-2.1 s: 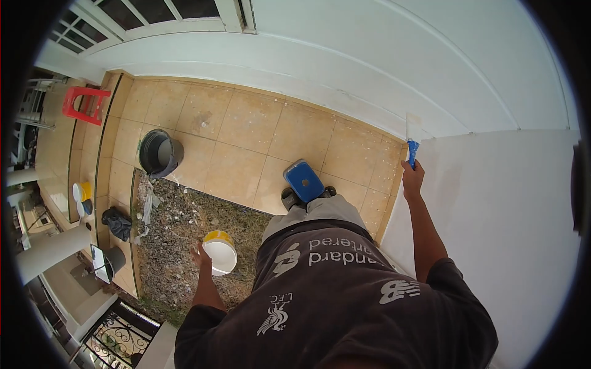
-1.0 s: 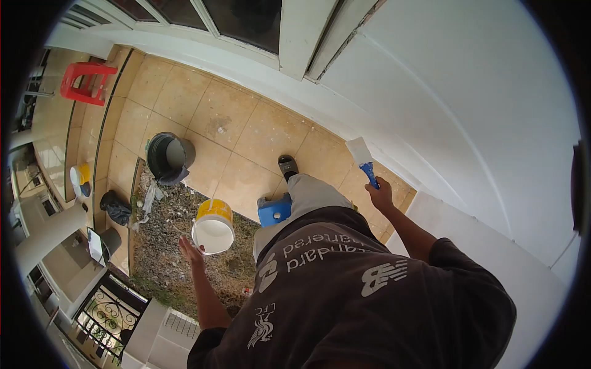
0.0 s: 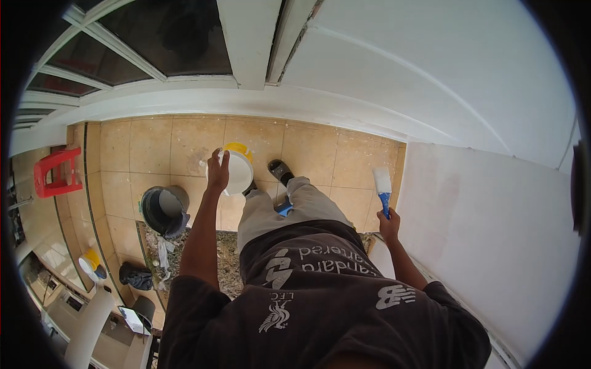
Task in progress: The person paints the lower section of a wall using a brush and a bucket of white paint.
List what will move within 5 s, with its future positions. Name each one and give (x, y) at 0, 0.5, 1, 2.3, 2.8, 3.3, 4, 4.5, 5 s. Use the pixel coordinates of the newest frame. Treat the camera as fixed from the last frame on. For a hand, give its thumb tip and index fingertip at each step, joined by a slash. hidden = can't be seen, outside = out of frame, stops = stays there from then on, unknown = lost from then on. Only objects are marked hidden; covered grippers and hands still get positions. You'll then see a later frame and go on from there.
blue-handled paintbrush: (384, 194) (379, 217) (351, 173) (324, 154) (327, 147) (332, 145) (305, 154) (298, 155) (304, 154)
white and yellow paint bucket: (233, 170) (242, 157) (275, 159) (284, 152) stops
left hand: (226, 151)/(219, 148) (260, 142)/(249, 137) (282, 144)/(269, 142) (283, 201)/(279, 197) (289, 202)/(287, 199) (286, 199)/(284, 199) (278, 177)/(280, 171) (305, 168)/(303, 161) (262, 135)/(258, 130)
right hand: (379, 212)/(381, 214) (367, 234)/(369, 236) (351, 188)/(353, 189) (325, 164)/(327, 164) (331, 157)/(331, 155) (338, 153)/(340, 150) (311, 155)/(317, 157) (304, 154)/(305, 152) (312, 152)/(312, 151)

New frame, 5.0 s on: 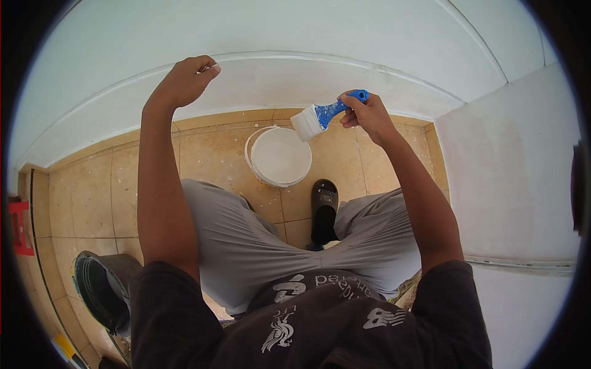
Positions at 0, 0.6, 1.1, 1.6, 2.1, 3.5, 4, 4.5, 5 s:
blue-handled paintbrush: (325, 113) (278, 152) (288, 138) (319, 143) (325, 150) (328, 151) (325, 158) (324, 160) (322, 162)
left hand: (217, 68)/(211, 72) (200, 107)/(195, 112) (229, 92)/(223, 97) (218, 92)/(211, 98) (220, 96)/(212, 101) stops
right hand: (344, 98)/(340, 102) (280, 146)/(280, 144) (295, 130)/(294, 133) (340, 130)/(338, 136) (343, 136)/(343, 141) (345, 135)/(345, 140) (339, 148)/(338, 152) (338, 153)/(339, 158) (334, 168)/(334, 165)

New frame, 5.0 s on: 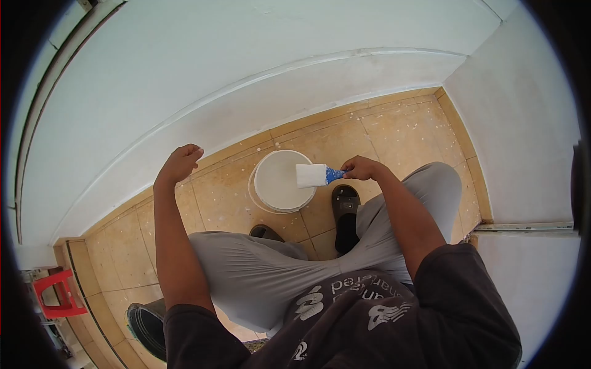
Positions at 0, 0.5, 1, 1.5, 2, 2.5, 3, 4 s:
blue-handled paintbrush: (330, 174) (322, 134) (368, 81) (226, 127) (288, 95) (397, 78) (314, 86) (407, 69)
left hand: (203, 149)/(200, 155) (202, 150)/(200, 154) (204, 149)/(202, 151) (171, 151)/(171, 155) (178, 177)/(179, 182) (178, 173)/(179, 180) (182, 165)/(184, 171) (181, 165)/(183, 169)
right hand: (343, 177)/(343, 174) (337, 146)/(333, 141) (367, 103)/(373, 98) (241, 152)/(240, 143) (301, 111)/(304, 105) (395, 92)/(400, 90) (325, 109)/(326, 101) (406, 85)/(409, 83)

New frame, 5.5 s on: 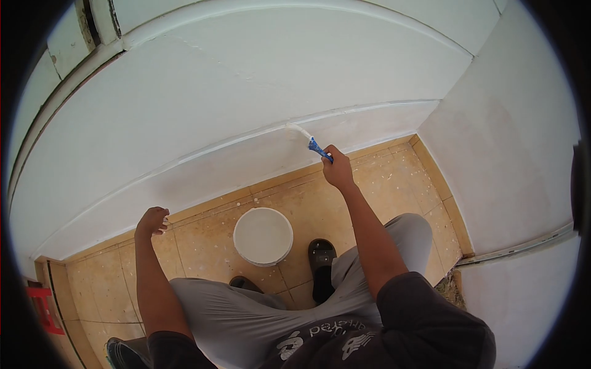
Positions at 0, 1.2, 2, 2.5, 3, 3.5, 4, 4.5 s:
blue-handled paintbrush: (313, 144) (283, 155) (275, 156) (211, 190) (327, 147) (260, 158) (191, 188) (255, 166)
left hand: (167, 212)/(166, 215) (164, 212)/(164, 216) (165, 210)/(165, 214) (165, 210)/(164, 213) (164, 210)/(163, 213) (165, 207)/(164, 211) (154, 219)/(156, 223) (153, 224)/(155, 229)
right hand: (324, 158)/(326, 154) (296, 168)/(297, 164) (269, 182)/(276, 171) (232, 206)/(232, 199) (333, 160)/(336, 158) (264, 178)/(267, 174) (206, 209)/(205, 200) (267, 180)/(269, 175)

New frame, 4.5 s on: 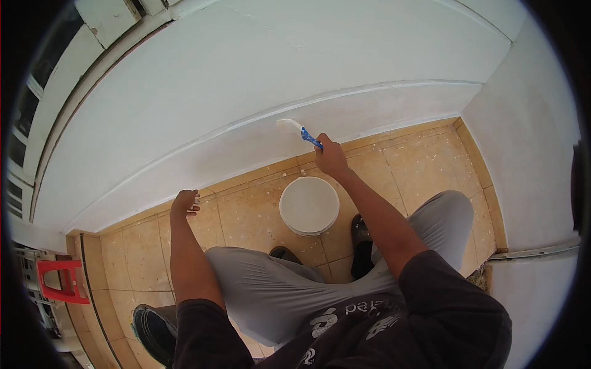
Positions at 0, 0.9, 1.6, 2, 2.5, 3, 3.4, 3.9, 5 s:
blue-handled paintbrush: (305, 134) (313, 137) (308, 206) (304, 206) (307, 208) (306, 207) (302, 208) (305, 206) (321, 190)
left hand: (196, 191)/(198, 196) (200, 183)/(203, 188) (206, 175)/(206, 180) (189, 167)/(191, 172) (149, 177)/(167, 180) (152, 172)/(169, 175) (151, 204)/(173, 196) (152, 184)/(168, 179) (227, 165)/(223, 169)
right hand: (317, 147)/(319, 143) (325, 155)/(327, 149) (315, 200)/(313, 198) (309, 199)/(308, 198) (313, 204)/(310, 199) (311, 202)/(308, 197) (306, 204)/(304, 199) (303, 204)/(307, 197) (328, 177)/(329, 179)

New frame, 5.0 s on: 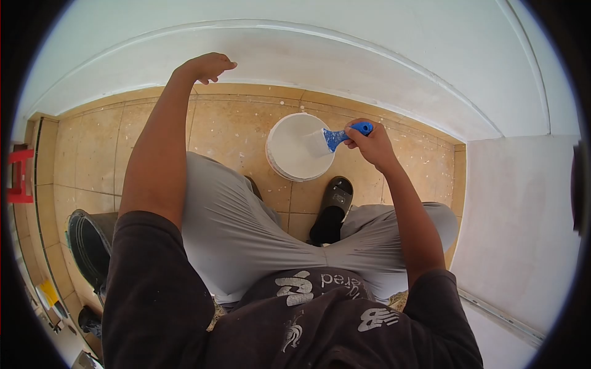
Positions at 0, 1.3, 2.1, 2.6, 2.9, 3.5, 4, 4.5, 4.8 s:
blue-handled paintbrush: (332, 138) (374, 129) (348, 151) (350, 154) (356, 149) (342, 158) (340, 146) (374, 107) (391, 118)
left hand: (236, 64)/(226, 68) (237, 66)/(224, 70) (238, 65)/(226, 67) (236, 66)/(224, 69) (236, 66)/(225, 68) (238, 66)/(227, 70) (236, 63)/(225, 68) (222, 46)/(213, 55) outside
right hand: (348, 129)/(347, 131) (392, 121)/(388, 125) (368, 133)/(365, 138) (367, 133)/(366, 139) (377, 132)/(374, 137) (364, 164)/(361, 160) (354, 162)/(347, 154) (369, 125)/(375, 119) (378, 132)/(385, 127)

